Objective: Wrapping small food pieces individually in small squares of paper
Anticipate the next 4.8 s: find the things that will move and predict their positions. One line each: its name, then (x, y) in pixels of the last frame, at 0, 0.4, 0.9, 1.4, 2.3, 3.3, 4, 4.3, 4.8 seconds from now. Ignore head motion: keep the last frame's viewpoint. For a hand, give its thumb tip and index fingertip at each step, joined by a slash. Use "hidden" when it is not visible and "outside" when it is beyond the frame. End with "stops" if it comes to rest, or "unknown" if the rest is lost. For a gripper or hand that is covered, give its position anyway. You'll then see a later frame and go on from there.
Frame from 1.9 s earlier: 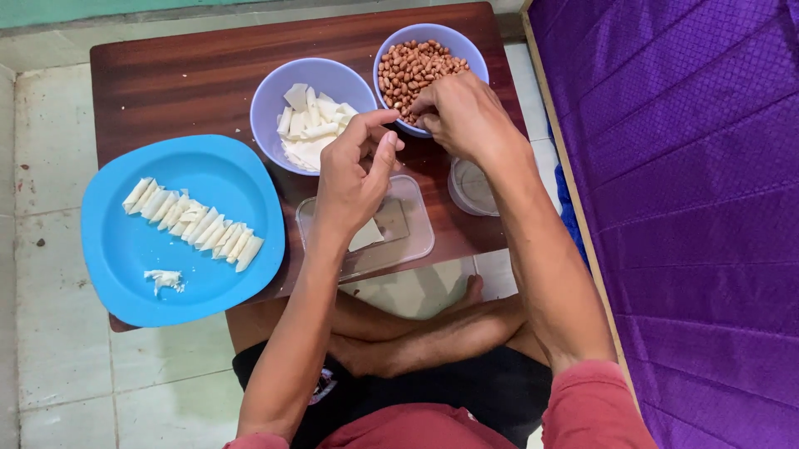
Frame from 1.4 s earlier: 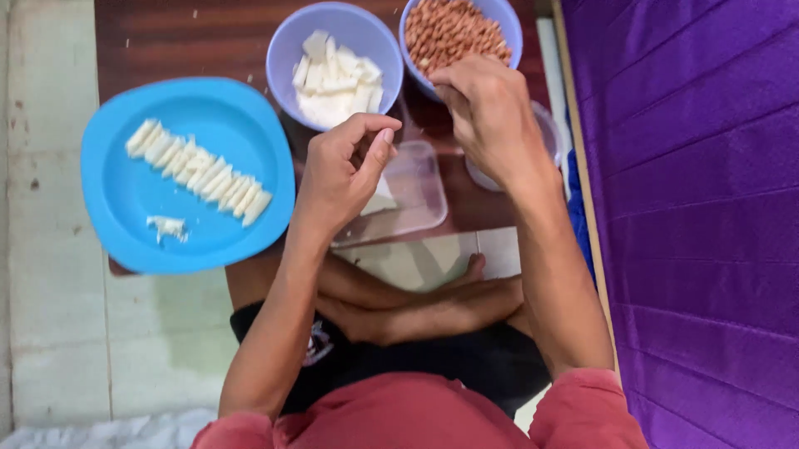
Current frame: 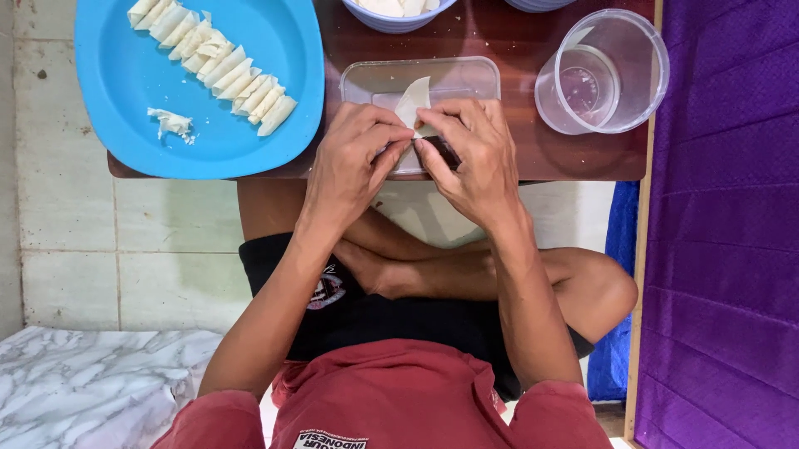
white paper square: (413, 106) (416, 107) (423, 106) (423, 101) (430, 102) (428, 99) (429, 106) stops
left hand: (405, 138)/(409, 140) (406, 136)/(410, 139) (411, 137)/(416, 129) (412, 131)/(411, 130) (416, 130)/(413, 130) (414, 121)/(413, 128) (419, 134)/(409, 134) stops
right hand: (418, 140)/(414, 116) (424, 131)/(414, 132) (424, 128)/(413, 121) (423, 126)/(417, 121) (428, 126)/(418, 120) (426, 125)/(417, 116) (426, 131)/(419, 130) (426, 129)/(417, 123) (425, 130)/(419, 131)

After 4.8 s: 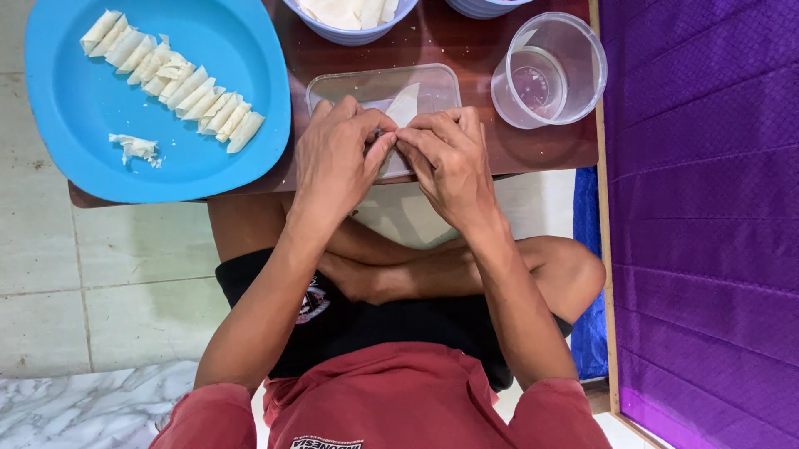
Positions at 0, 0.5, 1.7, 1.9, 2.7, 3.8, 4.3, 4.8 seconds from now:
left hand: (391, 135)/(389, 135) (393, 138)/(389, 133) (389, 123)/(385, 127) (393, 124)/(389, 129) stops
right hand: (400, 134)/(395, 136) (399, 131)/(395, 133) (406, 124)/(404, 132) (406, 120)/(405, 128) stops

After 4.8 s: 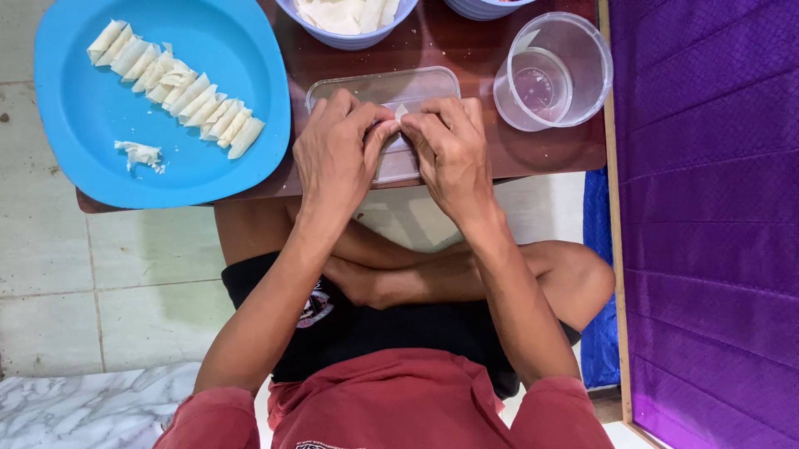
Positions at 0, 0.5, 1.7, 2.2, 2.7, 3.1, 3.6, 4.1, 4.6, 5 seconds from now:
white paper square: (399, 115) (397, 115) (391, 105) (380, 92) (475, 98) (480, 104) (482, 100) (480, 100) (478, 99) (489, 107)
left hand: (395, 122)/(385, 123) (397, 118)/(386, 122) (391, 111)/(396, 88) (392, 102)/(383, 96) (474, 104)/(476, 106) (480, 109)/(482, 112) (485, 107)/(489, 109) (479, 105)/(484, 110) (473, 105)/(481, 107) (483, 117)/(494, 110)
right hand: (401, 121)/(403, 125) (400, 120)/(399, 120) (400, 95)/(393, 124) (420, 83)/(398, 77) (496, 119)/(532, 96) (504, 148)/(535, 104) (493, 134)/(500, 100) (493, 132)/(494, 96) (492, 137)/(494, 97) (494, 122)/(512, 98)

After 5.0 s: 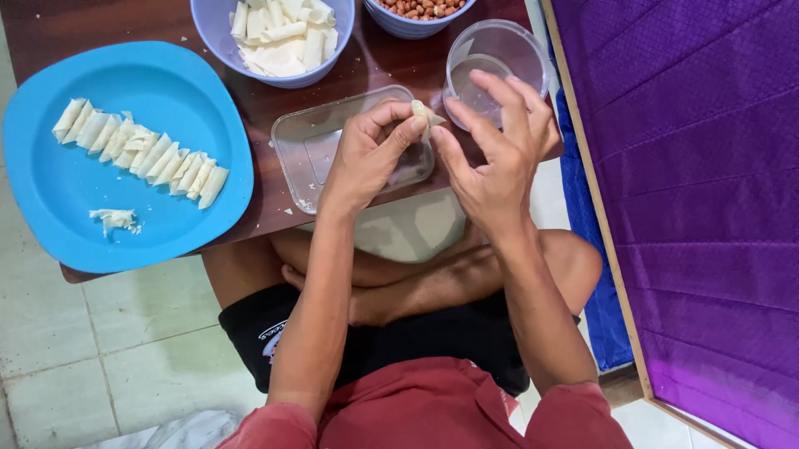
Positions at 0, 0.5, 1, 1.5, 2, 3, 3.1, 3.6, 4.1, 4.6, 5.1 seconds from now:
white paper square: (424, 116) (424, 117) (424, 117) (420, 118) (417, 124) (415, 131) (408, 137) (357, 155) (345, 152) stops
left hand: (421, 126)/(431, 117) (426, 128)/(431, 123) (426, 124)/(427, 122) (433, 127)/(425, 118) (436, 137)/(421, 123) (425, 139)/(396, 126) (387, 124)/(380, 127) (354, 165)/(340, 135) (345, 158)/(342, 149) (345, 156)/(343, 149) (332, 155)/(325, 138)
right hand: (431, 130)/(442, 104) (430, 125)/(440, 119) (449, 133)/(460, 96) (437, 142)/(452, 101) (435, 144)/(450, 101) (425, 144)/(458, 90) (416, 144)/(445, 92) (363, 163)/(374, 116) (350, 164)/(361, 116) stops

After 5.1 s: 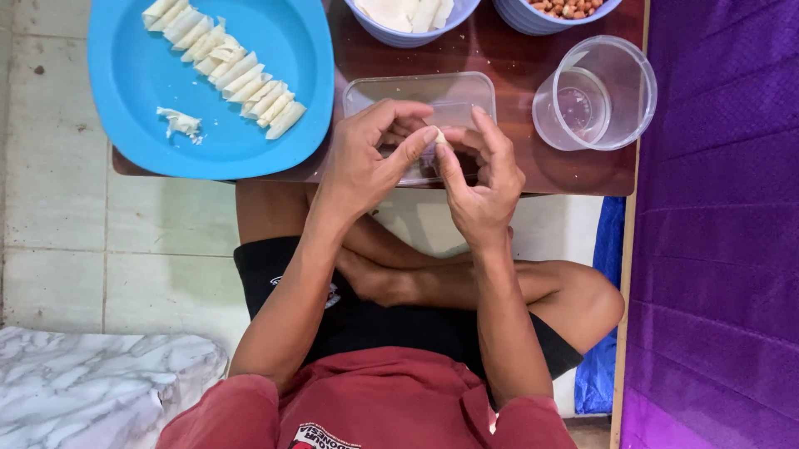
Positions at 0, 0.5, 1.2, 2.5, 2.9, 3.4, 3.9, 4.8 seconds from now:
white paper square: (438, 137) (361, 140) (209, 79) (127, 18) (125, 15) (161, 9) stops
purple bowl of paper squares: (412, 16) (412, 16) (412, 16) (412, 16) (412, 16) (412, 16) (407, 17) outside
left hand: (434, 134)/(431, 116) (287, 174)/(269, 155) (235, 194)/(232, 163) (146, 32)/(126, 21) (147, 33)/(127, 17) (292, 62)/(289, 49) (360, 28)/outside (360, 26)/outside
right hand: (439, 148)/(477, 110) (376, 145)/(391, 102) (239, 85)/(206, 36) (145, 7)/outside (170, 13)/outside (385, 70)/(388, 23) (401, 97)/(393, 85) (412, 84)/(404, 48)

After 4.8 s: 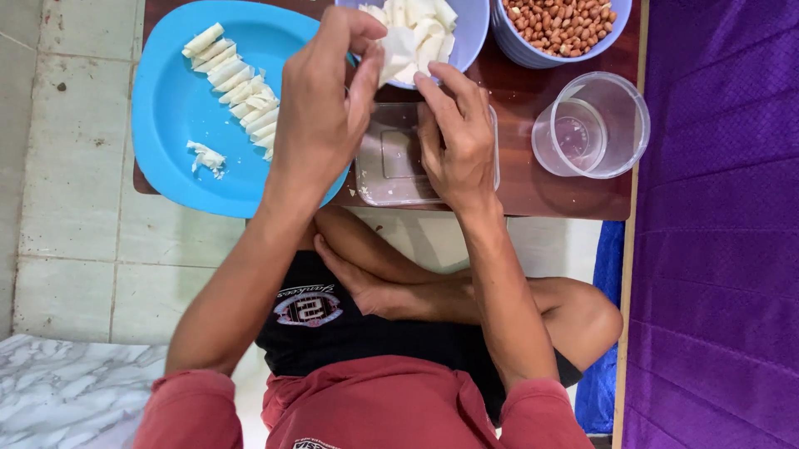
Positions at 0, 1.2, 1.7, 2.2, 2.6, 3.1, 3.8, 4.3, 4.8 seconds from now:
white paper square: (395, 52) (435, 141) (444, 145) (441, 160) (429, 155) (434, 164) (437, 159) (439, 151) (437, 142)
purple bowl of paper squares: (421, 31) (434, 46) stops
left hand: (379, 58)/(378, 34) (440, 136)/(441, 142) (441, 137)/(438, 152) (447, 154)/(438, 173) (438, 147)/(433, 171) (436, 145)/(437, 154) (434, 129)/(426, 161) (428, 125)/(411, 165) (436, 132)/(428, 152)
right hand: (423, 110)/(417, 77) (452, 145)/(464, 116) (461, 130)/(450, 139) (464, 139)/(461, 172) (440, 162)/(446, 176) (449, 153)/(452, 164) (449, 144)/(439, 156) (435, 163)/(431, 172) (445, 151)/(435, 148)

